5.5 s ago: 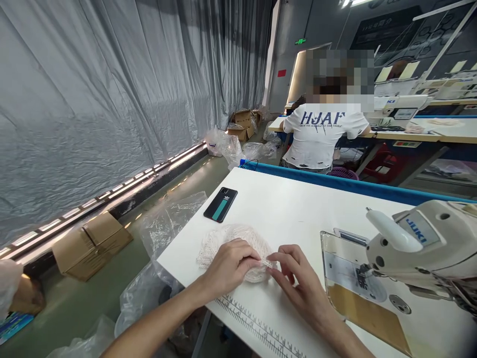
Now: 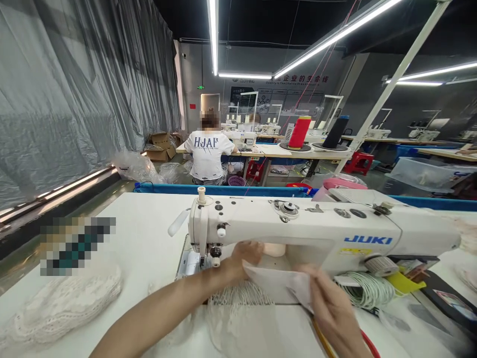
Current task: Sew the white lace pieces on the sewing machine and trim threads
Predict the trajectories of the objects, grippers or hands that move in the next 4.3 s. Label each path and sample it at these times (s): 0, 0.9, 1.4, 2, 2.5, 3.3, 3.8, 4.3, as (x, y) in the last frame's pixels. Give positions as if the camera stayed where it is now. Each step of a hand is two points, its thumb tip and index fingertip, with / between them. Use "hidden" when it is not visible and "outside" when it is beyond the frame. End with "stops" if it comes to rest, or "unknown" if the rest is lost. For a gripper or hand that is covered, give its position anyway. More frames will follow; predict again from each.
sheer white mesh piece: (279, 284) outside outside (163, 310) (163, 303) (169, 331) outside outside
left hand: (268, 261)/(266, 249) outside outside (137, 278)/(147, 281) (146, 265)/(159, 270) (120, 311)/(125, 325) outside outside
right hand: (305, 273)/(291, 270) outside outside (196, 314)/(178, 305) (183, 288)/(179, 287) (199, 344)/(191, 314) (166, 330)/(175, 334) outside

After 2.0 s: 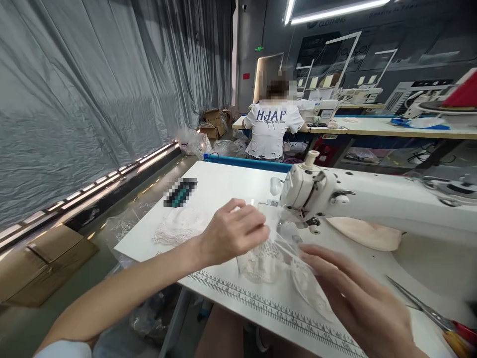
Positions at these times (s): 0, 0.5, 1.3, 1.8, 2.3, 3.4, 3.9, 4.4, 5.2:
sheer white mesh piece: (279, 254) (264, 250) (259, 272) (295, 313) (264, 340) (248, 255) hidden hidden (236, 253)
sheer white mesh piece: hidden hidden hidden hidden hidden hidden hidden (412, 302) outside
left hand: (260, 222)/(263, 227) (245, 217)/(254, 224) (223, 245)/(227, 255) (283, 312)/(284, 294) (274, 355)/(276, 353) (235, 260)/(250, 260) (353, 291)/(352, 286) (363, 244)/(361, 238) outside
right hand: (315, 268)/(295, 254) (287, 243)/(281, 242) (287, 293)/(274, 268) (302, 267)/(295, 275) (295, 318)/(297, 334) (358, 232)/(346, 226) (361, 217)/(355, 208) outside outside

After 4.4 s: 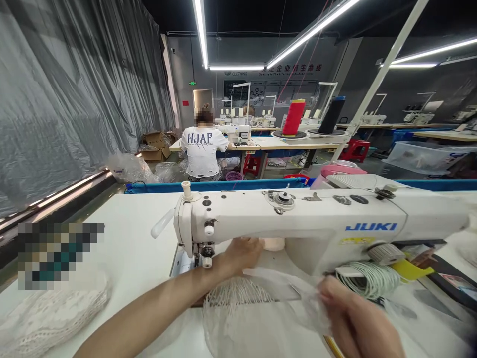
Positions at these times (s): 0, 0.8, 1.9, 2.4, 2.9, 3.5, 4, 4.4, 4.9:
white lace cup piece: (164, 310) (164, 310) (164, 310) (167, 311) (170, 311) (172, 321) (175, 317) (182, 315) (183, 315)
white lace cup piece: (240, 313) (240, 313) (240, 313) (236, 314) (246, 293) (257, 272) stops
sheer white mesh piece: hidden (129, 325) (129, 325) (133, 326) (136, 328) (141, 345) (143, 342) (155, 340) (158, 339)
sheer white mesh piece: (291, 296) outside outside (246, 314) (256, 296) (267, 275) stops
right hand: (314, 285)/(310, 298) outside outside (250, 293)/(256, 295) unknown

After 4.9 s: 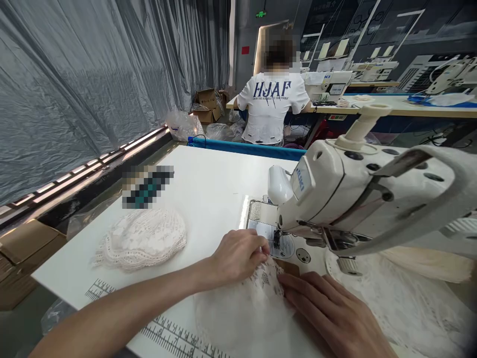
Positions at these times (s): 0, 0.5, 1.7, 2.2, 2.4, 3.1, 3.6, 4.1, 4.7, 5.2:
white lace cup piece: (257, 293) (256, 291) (272, 293) (280, 275) (273, 266) (266, 250) (266, 235) (264, 234) stops
sheer white mesh piece: (238, 313) (238, 310) (249, 324) (260, 304) (249, 284) (240, 259) (238, 227) (237, 222) stops
left hand: (261, 253)/(267, 259) (264, 255)/(266, 258) (262, 262)/(259, 275) (268, 260)/(280, 264) (267, 257)/(272, 253) (260, 245)/(277, 241) (276, 272)/(268, 268) (274, 268)/(257, 268) (268, 281)/(250, 275) (254, 268)/(254, 271)
right hand: (301, 298)/(282, 294) (302, 304)/(280, 300) (290, 306)/(275, 291) (283, 313)/(280, 287) (289, 308)/(278, 281) (288, 298)/(278, 270) (291, 298)/(281, 278) (292, 292)/(279, 269) stops

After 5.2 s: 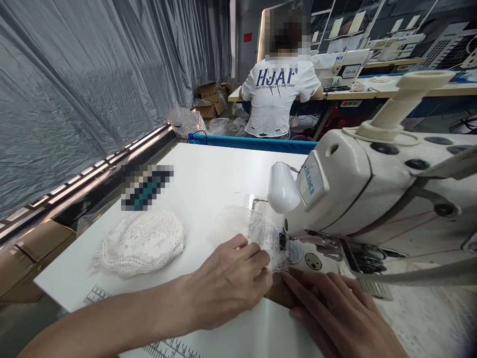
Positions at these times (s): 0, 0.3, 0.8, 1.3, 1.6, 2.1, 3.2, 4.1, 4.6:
left hand: (257, 276)/(256, 280) (248, 269)/(252, 279) (260, 276)/(253, 294) (288, 326)/(279, 281) (283, 322)/(279, 280) (285, 322)/(281, 279) (285, 318)/(280, 278) (283, 320)/(276, 282) (286, 319)/(274, 282)
right hand: (299, 304)/(284, 275) (303, 302)/(285, 274) (305, 302)/(285, 277) (302, 303)/(284, 280) (305, 299)/(290, 268) (302, 301)/(287, 277) (306, 297)/(291, 277) (305, 300)/(287, 278) (306, 296)/(289, 268)

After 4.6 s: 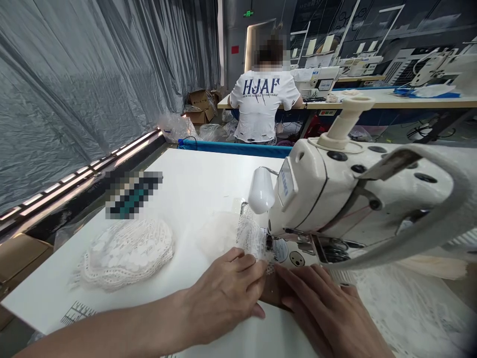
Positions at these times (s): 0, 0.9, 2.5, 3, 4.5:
white lace cup piece: (253, 239) (254, 238) (258, 252) (256, 248) (255, 237)
sheer white mesh piece: (220, 235) (221, 234) (219, 243) (222, 246) (220, 240)
left hand: (272, 317)/(261, 282) (272, 316)/(268, 277) (278, 305)/(270, 270) (274, 308)/(264, 286) (287, 310)/(274, 260)
right hand: (290, 293)/(275, 267) (290, 294)/(274, 274) (291, 285)/(276, 261) (285, 306)/(271, 276) (285, 293)/(275, 260)

